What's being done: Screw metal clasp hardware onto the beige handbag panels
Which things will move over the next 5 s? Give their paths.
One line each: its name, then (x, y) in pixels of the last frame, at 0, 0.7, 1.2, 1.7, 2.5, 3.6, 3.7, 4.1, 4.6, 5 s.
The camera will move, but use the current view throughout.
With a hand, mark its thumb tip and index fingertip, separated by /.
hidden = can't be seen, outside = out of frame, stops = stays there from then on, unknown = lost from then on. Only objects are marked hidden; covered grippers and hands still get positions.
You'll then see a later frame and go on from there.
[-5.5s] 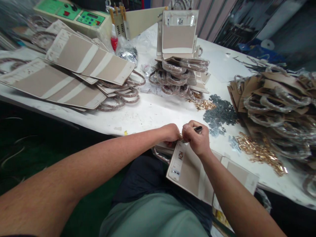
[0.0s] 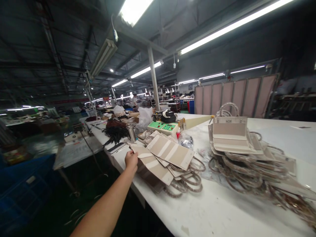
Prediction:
beige handbag panel with handles: (152, 165) (230, 200) hidden hidden outside outside outside outside outside outside
left hand: (138, 149)/(136, 149) (170, 183)/(172, 166) unknown

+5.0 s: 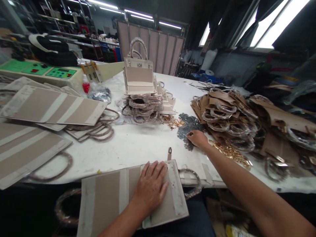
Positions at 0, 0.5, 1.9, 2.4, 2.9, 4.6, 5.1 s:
beige handbag panel with handles: (132, 201) (133, 199) (133, 201) (136, 198) (137, 198) (138, 197) (140, 201)
black-handled hand tool: (192, 135) (190, 148) (197, 148) (199, 146) (185, 178) (177, 163) (181, 161)
small metal backing plate: hidden (179, 153) (174, 172) (174, 174) (174, 179) hidden (172, 171)
small metal backing plate: hidden hidden hidden (193, 150) (178, 187) stops
left hand: (166, 181)/(168, 166) (168, 183)/(168, 166) (168, 170)/(170, 168) (169, 171)/(170, 169) (170, 172)/(171, 169) (168, 169)/(168, 167) (169, 168)/(164, 169)
right hand: (189, 137)/(188, 137) (182, 151)/(181, 152) (191, 150)/(189, 145) (193, 150)/(192, 150) (180, 185)/(177, 186) (167, 158)/(174, 168) (172, 152)/(179, 164)

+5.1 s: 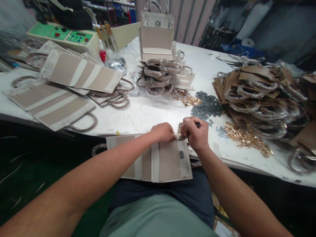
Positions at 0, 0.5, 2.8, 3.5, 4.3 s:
black-handled hand tool: (191, 128) (184, 131) (190, 138) (197, 133) (198, 144)
small metal backing plate: (179, 137) hidden hidden (186, 142) (186, 142)
right hand: (183, 118)/(188, 131) (173, 126)/(181, 138) (177, 130)/(181, 142) (189, 124)/(192, 137) (207, 130)/(209, 141)

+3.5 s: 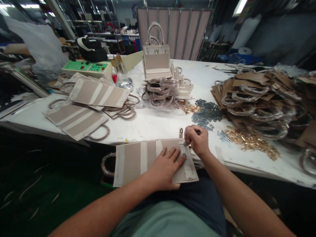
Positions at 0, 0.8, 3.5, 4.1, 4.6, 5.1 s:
beige handbag panel with handles: (154, 162) (156, 159) (155, 163) (153, 158) (155, 165) (159, 190)
black-handled hand tool: (194, 136) (197, 145) (187, 149) (194, 144) (212, 148) (249, 157)
left hand: (181, 185)/(185, 156) (182, 184)/(185, 156) (184, 188)/(189, 167) (180, 185)/(186, 160) unknown
right hand: (186, 128)/(190, 139) (203, 132)/(206, 143) (173, 145)/(180, 157) (185, 139)/(189, 152) unknown

